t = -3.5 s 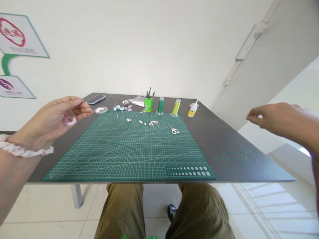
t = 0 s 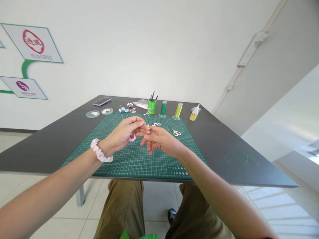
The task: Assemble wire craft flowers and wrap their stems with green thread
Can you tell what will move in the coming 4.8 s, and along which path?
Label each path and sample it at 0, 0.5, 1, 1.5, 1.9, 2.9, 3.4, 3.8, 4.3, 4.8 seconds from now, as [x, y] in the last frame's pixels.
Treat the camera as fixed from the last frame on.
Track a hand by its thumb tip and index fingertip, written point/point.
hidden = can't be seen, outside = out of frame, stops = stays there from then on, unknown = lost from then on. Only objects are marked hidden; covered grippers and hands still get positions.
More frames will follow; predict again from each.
pink wire flower: [132, 138] [130, 139] [128, 145] [127, 149] [127, 150] [141, 124] [137, 122] [126, 124] [123, 121] [122, 121]
left hand: [145, 122]/[145, 126] [141, 122]/[139, 126] [144, 130]/[143, 134] [143, 136]/[142, 138] [143, 138]/[142, 135] [131, 144]/[126, 146] [99, 120]/[96, 120] [99, 118]/[97, 117] [130, 130]/[130, 133] [131, 128]/[130, 130]
right hand: [142, 137]/[142, 134] [146, 135]/[145, 141] [143, 129]/[146, 134] [143, 134]/[147, 140] [143, 135]/[146, 140] [153, 130]/[154, 134] [144, 131]/[144, 132] [132, 127]/[131, 129] [131, 130]/[130, 130] [129, 130]/[129, 131]

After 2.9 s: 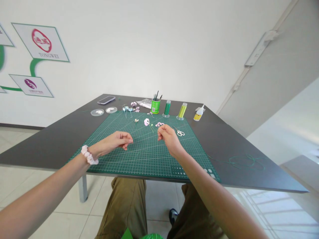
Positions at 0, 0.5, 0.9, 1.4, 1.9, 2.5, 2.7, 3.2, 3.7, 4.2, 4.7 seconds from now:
pink wire flower: [147, 123] [141, 121] [130, 123] [128, 120] [126, 120] [132, 119] [130, 118] [130, 119] [130, 122] stops
left hand: [136, 143]/[131, 144] [104, 118]/[101, 118] [104, 116]/[102, 115] [134, 128]/[135, 132] [135, 127]/[134, 129] [132, 127]/[132, 129] [133, 126]/[133, 127] [130, 127]/[131, 129] [127, 132]/[132, 129] stops
right hand: [159, 130]/[160, 134] [148, 131]/[149, 131] [136, 126]/[135, 128] [135, 129]/[134, 129] [133, 129]/[133, 130] [138, 129]/[137, 128] [134, 130]/[133, 130] [131, 130]/[130, 131] [130, 127]/[131, 129] [129, 131]/[129, 131] [137, 131]/[133, 131]

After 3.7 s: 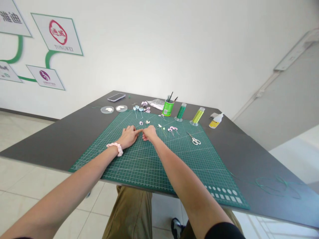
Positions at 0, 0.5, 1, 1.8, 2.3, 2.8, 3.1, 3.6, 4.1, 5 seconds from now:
left hand: [137, 134]/[143, 131] [139, 134]/[142, 134] [140, 135]/[142, 133] [134, 131]/[133, 129] [132, 136]/[132, 139] [130, 150]/[128, 154] [119, 130]/[121, 129] [136, 138]/[143, 129] [143, 139]/[145, 132] [144, 139]/[145, 136]
right hand: [141, 129]/[141, 130] [139, 133]/[139, 132] [148, 134]/[144, 133] [146, 137]/[144, 138] [147, 137]/[144, 138] [147, 137]/[144, 138] [147, 137]/[144, 138] [146, 137]/[143, 137] [152, 134]/[147, 132] [153, 133]/[148, 132]

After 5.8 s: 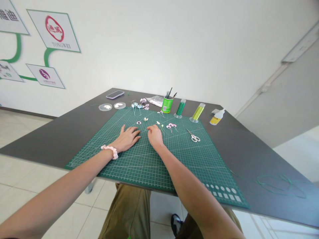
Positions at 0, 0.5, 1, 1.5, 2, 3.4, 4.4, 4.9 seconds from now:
light green leaf on wire stem: [162, 125] [162, 125] [162, 125] [162, 125] [162, 125] [162, 125] [153, 118] [157, 125]
left hand: [140, 136]/[141, 133] [139, 135]/[139, 133] [131, 132]/[133, 131] [153, 132]/[147, 139] [162, 126]/[159, 132] [157, 127]/[156, 131] [163, 122]/[160, 123] [168, 130]/[164, 131]
right hand: [151, 130]/[145, 129] [151, 130]/[145, 130] [161, 120]/[157, 120] [199, 123]/[202, 128] [183, 131]/[187, 139] [173, 134]/[171, 136] [167, 136]/[169, 140] [178, 139]/[182, 143]

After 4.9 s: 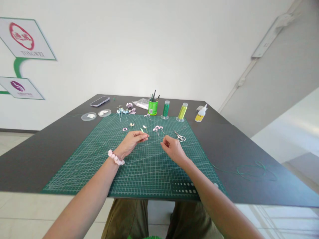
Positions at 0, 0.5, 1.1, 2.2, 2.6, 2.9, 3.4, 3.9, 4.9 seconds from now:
long green thread: [255, 171] [255, 171] [255, 171] [255, 171] [259, 170] [262, 170] [230, 159] [244, 177] [237, 157]
light green leaf on wire stem: [142, 131] [140, 131] [140, 131] [141, 132] [141, 132] [141, 132] [143, 135] [145, 140] [113, 121]
left hand: [149, 136]/[147, 137] [149, 136]/[147, 137] [149, 136]/[147, 137] [150, 137]/[148, 138] [150, 137]/[148, 138] [150, 137]/[148, 138] [152, 141]/[149, 143] [153, 146]/[151, 151] [120, 117]/[117, 121]
right hand: [162, 143]/[166, 146] [210, 155]/[213, 163] [201, 141]/[200, 142] [202, 142]/[203, 144] unknown

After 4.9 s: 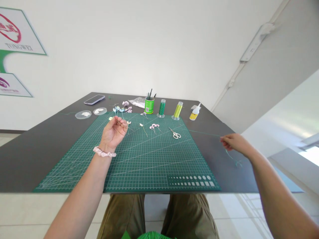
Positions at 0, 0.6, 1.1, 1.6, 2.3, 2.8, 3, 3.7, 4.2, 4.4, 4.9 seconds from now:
long green thread: [227, 149] [144, 148] [147, 137] [148, 137] [151, 131] [147, 132] stops
light green leaf on wire stem: [111, 119] [134, 130] [139, 132] [140, 132] [141, 132] [140, 131] [137, 128] [142, 128] [144, 131] stops
left hand: [118, 114]/[115, 118] [141, 135]/[141, 138] [147, 136]/[147, 140] [149, 135]/[149, 139] [150, 136]/[149, 140] [149, 133]/[145, 138] [146, 131]/[143, 136] [146, 130]/[147, 128] [146, 129]/[143, 132] [145, 129]/[143, 132] [148, 132]/[145, 135]
right hand: [221, 138]/[221, 143] [181, 125]/[182, 127] [149, 137]/[145, 136] [147, 137]/[148, 140] [153, 129]/[155, 132] [147, 132]/[149, 135] [145, 134]/[148, 139] [147, 134]/[150, 137] stops

